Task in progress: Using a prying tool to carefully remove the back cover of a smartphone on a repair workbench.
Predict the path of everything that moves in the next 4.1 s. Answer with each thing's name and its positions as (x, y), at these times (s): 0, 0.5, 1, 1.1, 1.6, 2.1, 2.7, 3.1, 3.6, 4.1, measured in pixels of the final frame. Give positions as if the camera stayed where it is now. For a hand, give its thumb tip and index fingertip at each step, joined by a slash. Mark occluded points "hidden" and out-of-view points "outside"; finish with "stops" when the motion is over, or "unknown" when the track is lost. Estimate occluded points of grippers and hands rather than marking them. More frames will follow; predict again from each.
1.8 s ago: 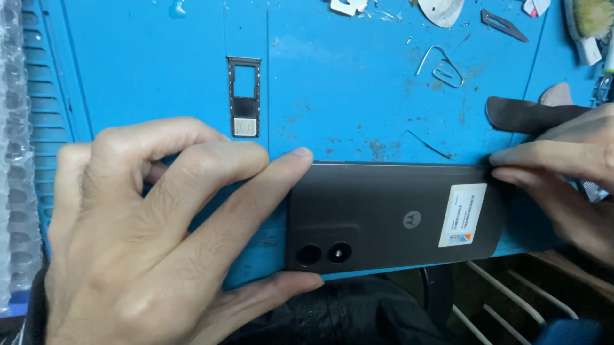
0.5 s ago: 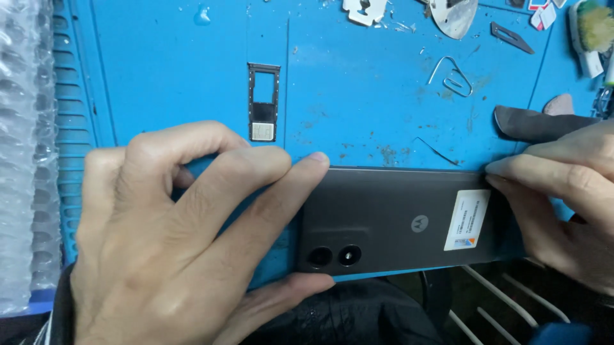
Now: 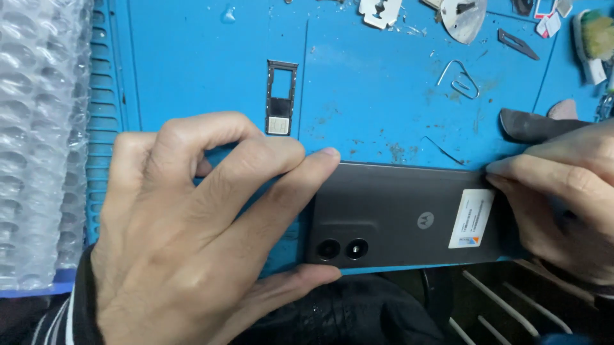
dark gray Motorola smartphone: (411, 216) (396, 208) (404, 214) stops
right hand: (496, 172)/(499, 170) (484, 155)/(483, 159) (497, 165)/(492, 170) (513, 169)/(512, 170) (509, 165)/(505, 167) (512, 168)/(507, 172) (529, 172)/(536, 167) (509, 169)/(511, 169) (505, 172)/(512, 166) (501, 175)/(504, 171)

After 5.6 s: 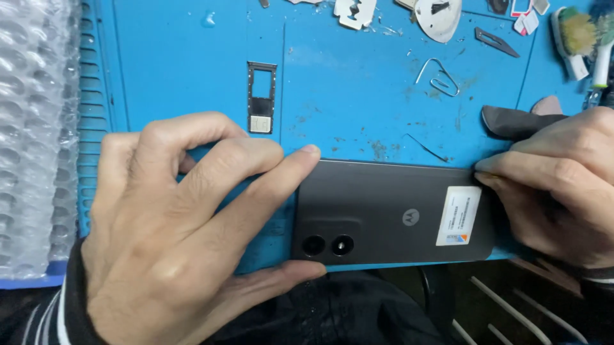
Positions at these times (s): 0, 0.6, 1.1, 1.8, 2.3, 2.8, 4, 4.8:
dark gray Motorola smartphone: (397, 213) (401, 213) (397, 212) (396, 205) (389, 201) (379, 202) (356, 208) (360, 207)
left hand: (330, 258)/(316, 154) (326, 261)/(315, 152) (329, 261)/(314, 149) (319, 258)/(307, 142) (315, 260)/(299, 141) (315, 267)/(290, 143) (308, 269)/(282, 144) (285, 223)/(277, 204)
right hand: (486, 168)/(491, 166) (468, 170)/(475, 169) (456, 170)/(458, 167) (441, 157)/(438, 156) (425, 155)/(419, 151) (399, 154)/(395, 150) (340, 146)/(340, 144) (358, 146)/(360, 140)

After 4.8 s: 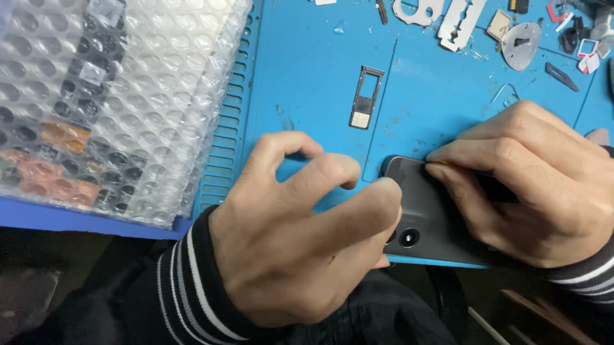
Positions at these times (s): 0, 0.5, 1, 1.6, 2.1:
dark gray Motorola smartphone: (446, 218) (449, 215) (453, 211) (508, 267) (590, 306)
razor blade with yellow edge: hidden hidden (530, 151) (578, 170) (581, 178)
left hand: (384, 221)/(394, 204) (388, 257)/(389, 150) (389, 261)/(389, 151) (445, 308)/(464, 176) (445, 296)/(475, 276)
right hand: (439, 164)/(448, 159) (447, 182)/(442, 165) (547, 163)/(530, 154) (583, 172)/(579, 148) outside

